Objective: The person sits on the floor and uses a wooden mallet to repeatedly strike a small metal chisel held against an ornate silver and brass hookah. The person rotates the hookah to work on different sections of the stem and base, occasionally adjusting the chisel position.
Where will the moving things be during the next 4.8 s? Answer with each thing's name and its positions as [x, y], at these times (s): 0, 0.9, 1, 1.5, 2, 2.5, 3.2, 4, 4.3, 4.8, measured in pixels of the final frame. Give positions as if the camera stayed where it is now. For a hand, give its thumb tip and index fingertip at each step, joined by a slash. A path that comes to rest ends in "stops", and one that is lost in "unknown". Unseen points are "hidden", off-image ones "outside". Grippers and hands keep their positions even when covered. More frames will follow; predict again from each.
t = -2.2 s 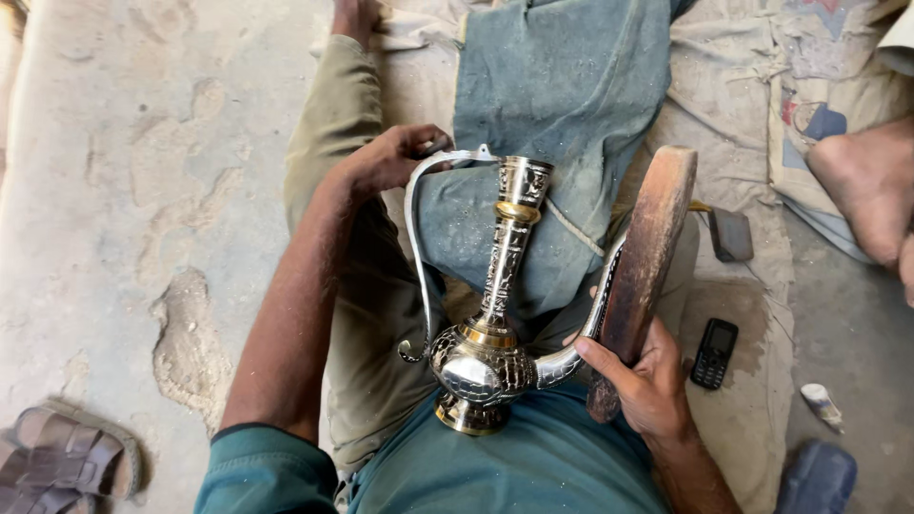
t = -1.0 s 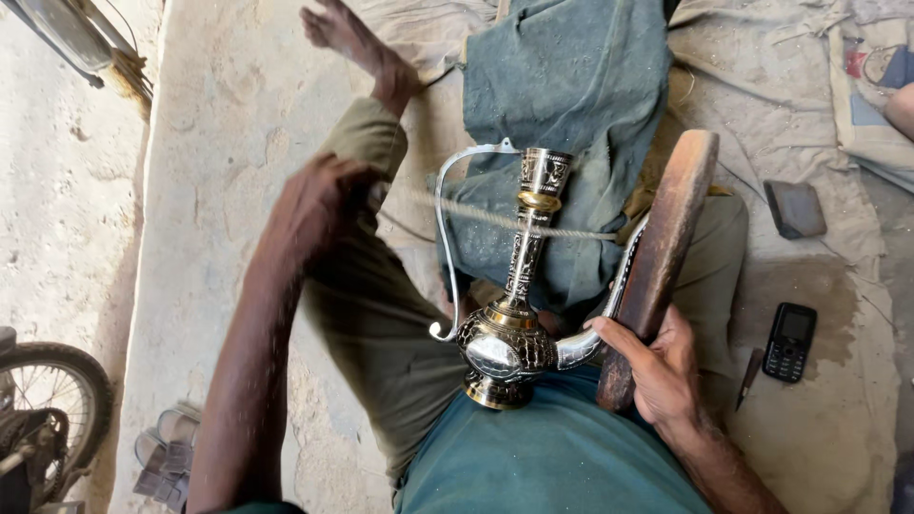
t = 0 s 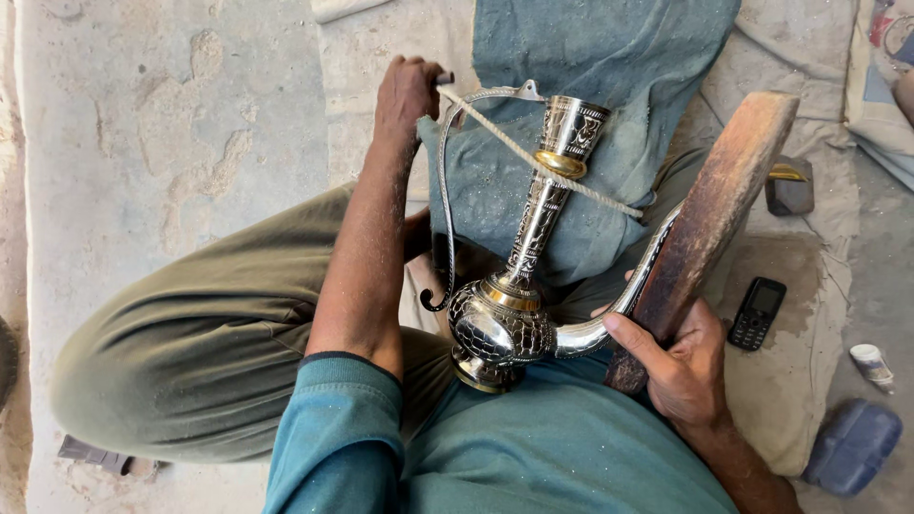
ornate silver and brass hookah (ewer): [517, 278] [516, 249] [527, 263] [481, 271] stops
wooden mallet: [703, 236] [692, 213] [711, 230] [734, 213] [740, 226] [881, 239] outside [723, 151] [699, 177] [736, 176]
small metal chisel: [443, 79] [392, 68] [417, 116] [500, 205] [510, 201] [516, 215] [531, 232] [501, 211] stops
white rope: [536, 166] [556, 168] stops
left hand: [437, 77]/[448, 71] [397, 99]/[394, 72] [420, 137]/[421, 117] [508, 243]/[509, 206] [509, 237]/[507, 189] [510, 241]/[512, 200] [516, 255]/[533, 212] [505, 243]/[496, 196] [508, 247]/[497, 200] [506, 236]/[495, 192]
right hand: [615, 320]/[631, 282] [621, 303]/[641, 269] [627, 311]/[648, 277] [645, 307]/[672, 272] [675, 306]/[689, 259] [810, 273]/[832, 249] [838, 279]/[846, 276] [789, 206]/[785, 191] [781, 198]/[771, 180] [854, 220]/[858, 215]

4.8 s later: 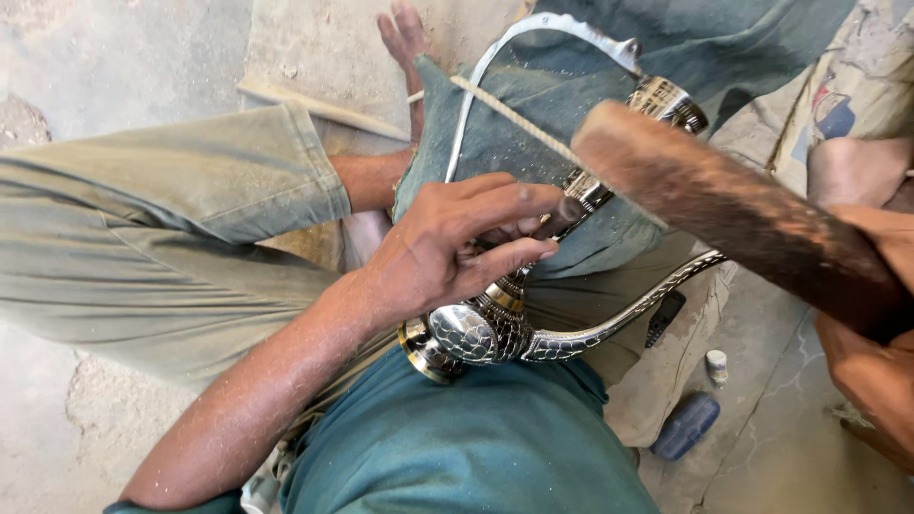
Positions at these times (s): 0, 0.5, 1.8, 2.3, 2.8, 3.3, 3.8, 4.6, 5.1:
wooden mallet: [743, 214] [832, 405] [885, 277] [770, 309] [882, 321] [753, 315] [792, 418] [794, 316] [719, 245]
small metal chisel: [557, 220] [589, 185] [615, 228] [612, 237] [616, 241] [609, 246] [617, 245] [636, 229] [640, 221]
left hand: [556, 248]/[564, 186] [568, 231]/[594, 162] [584, 262]/[629, 202] [582, 268]/[631, 210] [580, 271]/[634, 220] [580, 270]/[637, 222] [584, 269]/[634, 221] [588, 253]/[636, 212] [606, 248]/[644, 204]
right hand: [835, 300]/[835, 293] [838, 352]/[857, 317] [829, 323]/[837, 323] [779, 363]/[805, 345] [746, 371]/[780, 356] [757, 386]/[784, 372] [760, 382]/[791, 373] [687, 351]/[724, 334] [695, 320]/[742, 294]

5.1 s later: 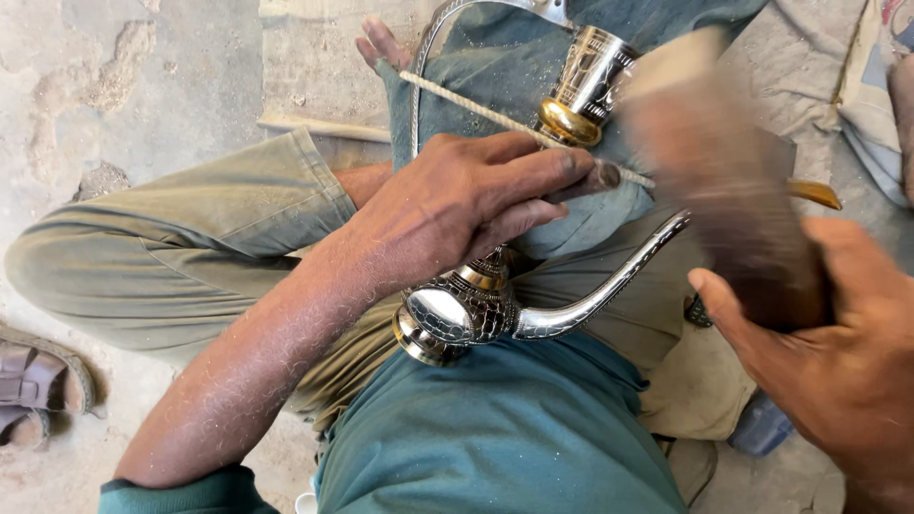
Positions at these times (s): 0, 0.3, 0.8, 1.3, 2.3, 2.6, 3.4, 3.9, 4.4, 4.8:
wooden mallet: [728, 193] [801, 169] [830, 333] [834, 326] [700, 189] [737, 189] [706, 221] [822, 284] [699, 239] [721, 219]
small metal chisel: [590, 181] [591, 195] [485, 104] [532, 149] [547, 180] [584, 165] [597, 176] [602, 181] [592, 192] [585, 164]
left hand: [560, 216]/[591, 163] [562, 223]/[589, 176] [526, 170]/[521, 116] [546, 192]/[534, 147] [574, 198]/[579, 151] [576, 202]/[592, 152] [578, 214]/[597, 164] [581, 218]/[600, 169] [580, 217]/[614, 160] [585, 207]/[589, 157]
right hand: [715, 283]/[767, 244] [688, 261]/[737, 214] [710, 310]/[752, 298] [738, 327]/[779, 298] [791, 266]/[790, 208] [784, 295]/[788, 261] [769, 304]/[770, 284] [766, 303]/[765, 287] [764, 306]/[762, 294] [775, 299]/[771, 289]

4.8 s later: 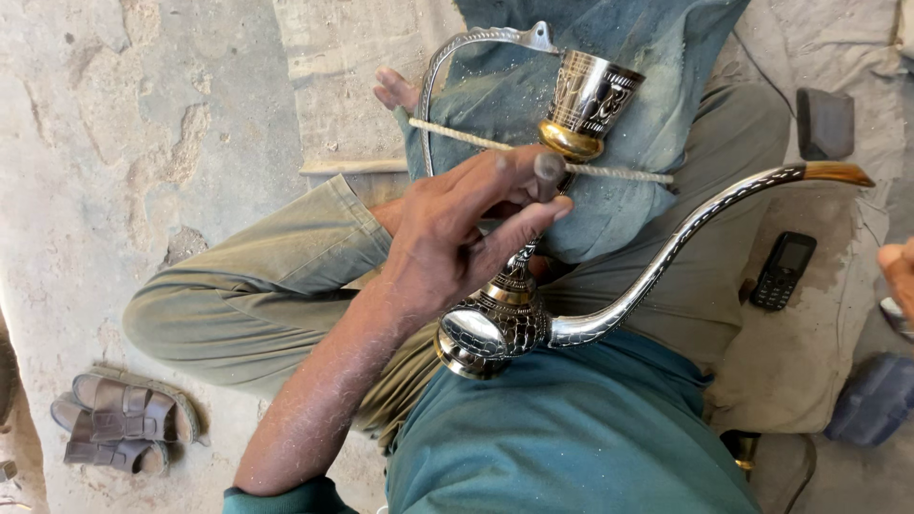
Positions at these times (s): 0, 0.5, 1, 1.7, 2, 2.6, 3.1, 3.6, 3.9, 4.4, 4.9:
wooden mallet: [762, 192] [793, 153] [836, 99] [619, 144] [546, 150] [771, 172] [816, 151] outside outside outside [910, 177]
small metal chisel: [547, 178] [539, 194] [482, 170] [509, 197] [505, 200] [513, 200] [525, 196] [528, 207] [529, 209] [525, 212] [522, 221]
left hand: [555, 219]/[549, 171] [554, 202]/[542, 153] [538, 208]/[513, 156] [523, 222]/[508, 177] [522, 226]/[506, 187] [517, 232]/[517, 174] [519, 238]/[525, 178] [520, 249]/[533, 184] [513, 253]/[527, 188] stops
right hand: [841, 273]/[836, 262] [847, 249]/[838, 241] [852, 229]/[842, 229] [798, 215]/[759, 104] [710, 218]/[661, 119] [874, 218]/[857, 169] outside/[888, 205] outside outside outside outside

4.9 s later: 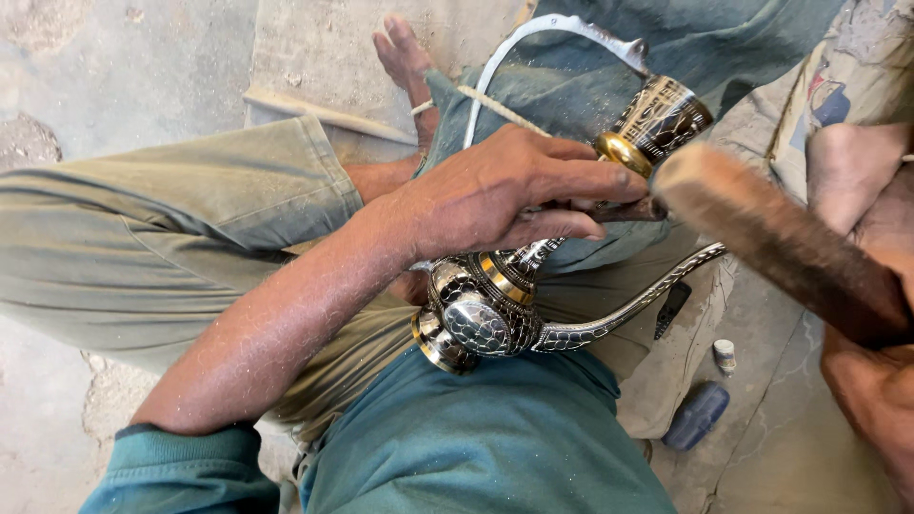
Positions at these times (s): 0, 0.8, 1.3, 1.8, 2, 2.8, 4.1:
wooden mallet: [793, 250] [866, 289] [733, 146] [776, 174] [780, 198] [866, 177] [596, 274]
small metal chisel: [628, 211] [628, 166] [656, 178] [631, 161] [653, 180] [618, 151] hidden
left hand: [600, 239]/[641, 182] [612, 207]/[647, 141] [624, 208]/[659, 153] [618, 207]/[643, 140] [619, 215]/[662, 157] [604, 203]/[618, 139] [692, 354]/[681, 348]
right hand: [830, 315]/[838, 308] [805, 273]/[843, 261] [813, 242]/[851, 176] [808, 260]/[827, 214] [791, 278]/[822, 245] [782, 252]/[813, 218] [575, 368]/[569, 319]

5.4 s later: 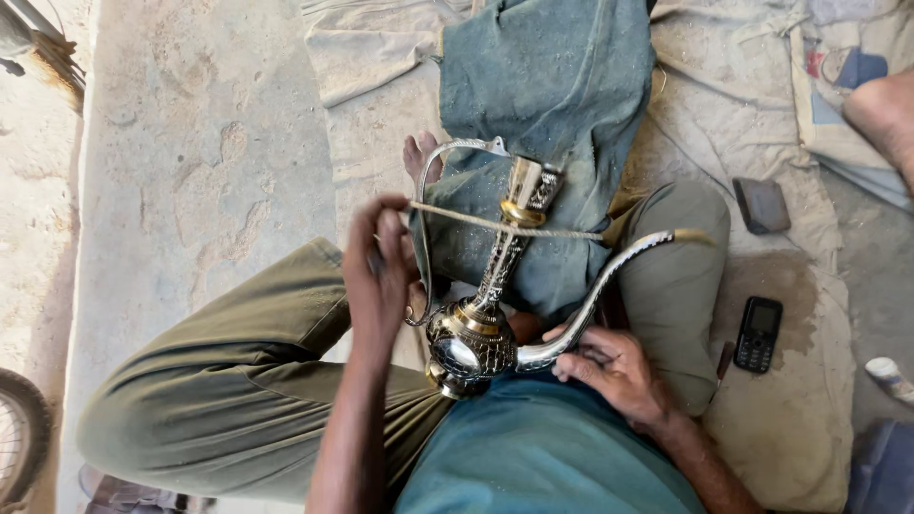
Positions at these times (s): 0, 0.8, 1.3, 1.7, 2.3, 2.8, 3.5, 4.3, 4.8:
ornate silver and brass hookah (ewer): [486, 303] [508, 312] [511, 315] [512, 318] [504, 317] [496, 324] [294, 233] [334, 191] [353, 172]
small metal chisel: hidden [442, 235] [443, 196] [437, 169] hidden hidden hidden hidden hidden
white rope: [503, 227] [539, 249] [544, 254] [527, 257] [524, 241] [641, 105] [571, 104] stops
left hand: [398, 227]/[410, 215] [448, 239]/[449, 223] [454, 212]/[452, 209] [444, 186]/[438, 180] [464, 222]/[474, 195] [571, 152]/[546, 99] [265, 219]/[214, 215] unknown
right hand: [561, 356]/[548, 341] [581, 335]/[568, 345] [581, 333]/[570, 345] [584, 329]/[572, 345] [574, 326]/[565, 340] [564, 334]/[564, 341] [434, 260]/[418, 224] [439, 257]/[420, 231] [490, 167]/[475, 158]

